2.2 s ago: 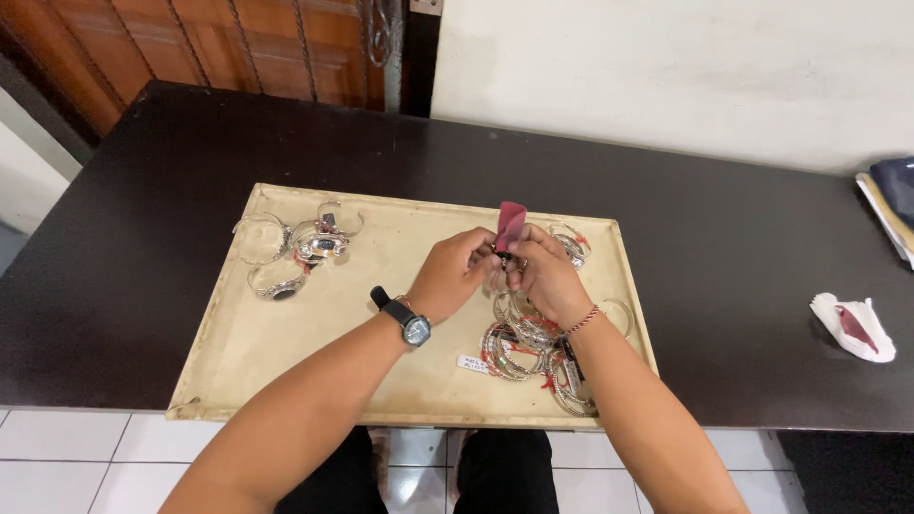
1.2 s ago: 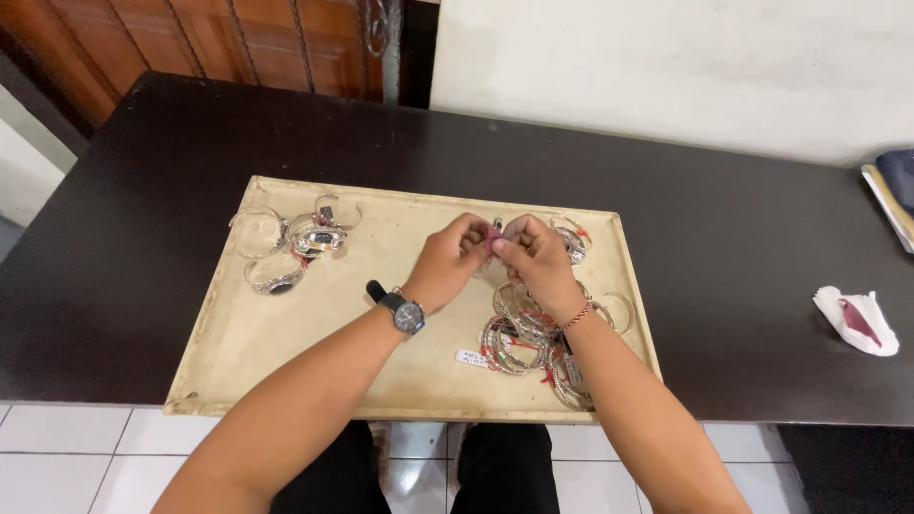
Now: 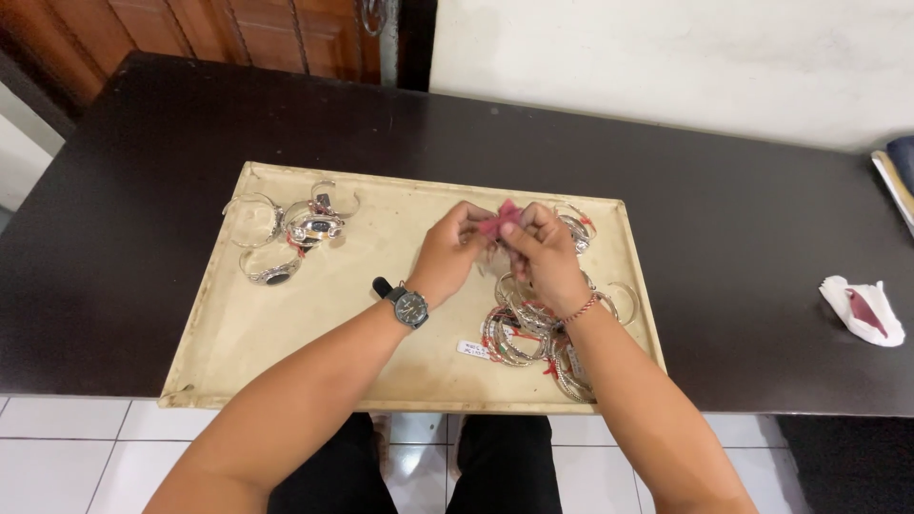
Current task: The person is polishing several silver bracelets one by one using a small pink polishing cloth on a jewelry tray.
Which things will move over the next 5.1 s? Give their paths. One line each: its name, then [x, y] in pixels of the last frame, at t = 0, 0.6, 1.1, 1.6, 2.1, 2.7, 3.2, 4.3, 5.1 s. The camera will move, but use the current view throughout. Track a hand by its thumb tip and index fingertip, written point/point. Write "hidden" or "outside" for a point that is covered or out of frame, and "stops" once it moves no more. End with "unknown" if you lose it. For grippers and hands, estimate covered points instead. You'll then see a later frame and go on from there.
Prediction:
small pink polishing cloth: [501, 220] [527, 203] [503, 223] [510, 214] [501, 218] [503, 213] [519, 208] [507, 227] [492, 234]
silver bracelet with dark stones: [496, 240] [512, 235] [498, 233] [504, 242] [499, 244] [503, 241] [511, 235] [488, 232] [480, 226]
left hand: [486, 233]/[490, 218] [501, 240]/[506, 227] [492, 230]/[496, 218] [497, 237]/[498, 225] [493, 234]/[496, 224] [495, 235]/[498, 225] [506, 242]/[507, 230] [478, 218]/[495, 218] [483, 214]/[487, 208]
right hand: [506, 225]/[516, 232] [531, 207]/[537, 217] [512, 217]/[510, 228] [519, 214]/[519, 225] [510, 222]/[512, 227] [517, 217]/[514, 225] [518, 208]/[518, 214] [511, 231]/[510, 231] [504, 231]/[504, 244]

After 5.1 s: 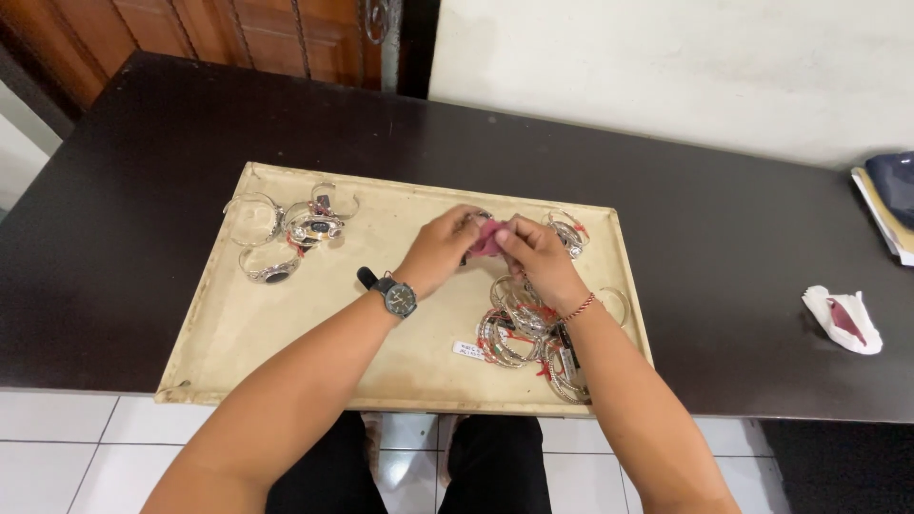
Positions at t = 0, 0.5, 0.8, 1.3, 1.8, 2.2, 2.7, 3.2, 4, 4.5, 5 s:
left hand: [481, 217]/[484, 212] [484, 225]/[498, 213] [480, 228]/[495, 211] [481, 229]/[494, 214] [486, 237]/[498, 221] [483, 244]/[497, 227] [484, 247]/[498, 230] [488, 232]/[489, 215] [483, 226]/[498, 216] stops
right hand: [501, 235]/[500, 247] [507, 223]/[506, 244] [501, 232]/[501, 241] [497, 235]/[502, 248] [496, 235]/[508, 254] [496, 244]/[509, 259] [498, 234]/[505, 250] [507, 230]/[506, 222] [504, 229]/[502, 243] stops

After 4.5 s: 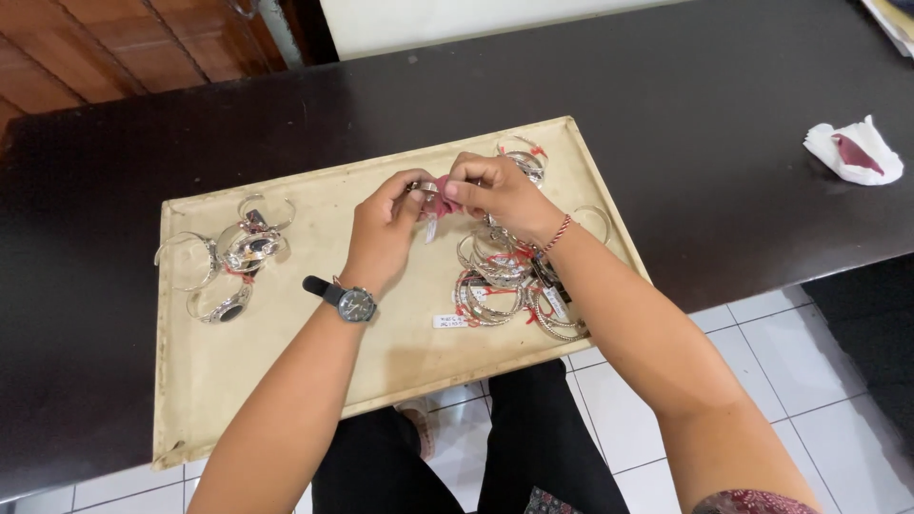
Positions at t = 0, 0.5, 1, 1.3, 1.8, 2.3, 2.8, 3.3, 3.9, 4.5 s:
silver bracelet with dark stones: [426, 190] [424, 194] [427, 210] [427, 190] [425, 201] [423, 193] [418, 183] [421, 193] [423, 184] [423, 196]
left hand: [416, 188]/[431, 175] [417, 190]/[432, 174] [426, 201]/[441, 189] [419, 190]/[432, 175] [424, 201]/[439, 181] [419, 195]/[433, 172] [411, 186]/[411, 162] [425, 195]/[424, 172] [412, 183]/[410, 164] [433, 201]/[431, 179]

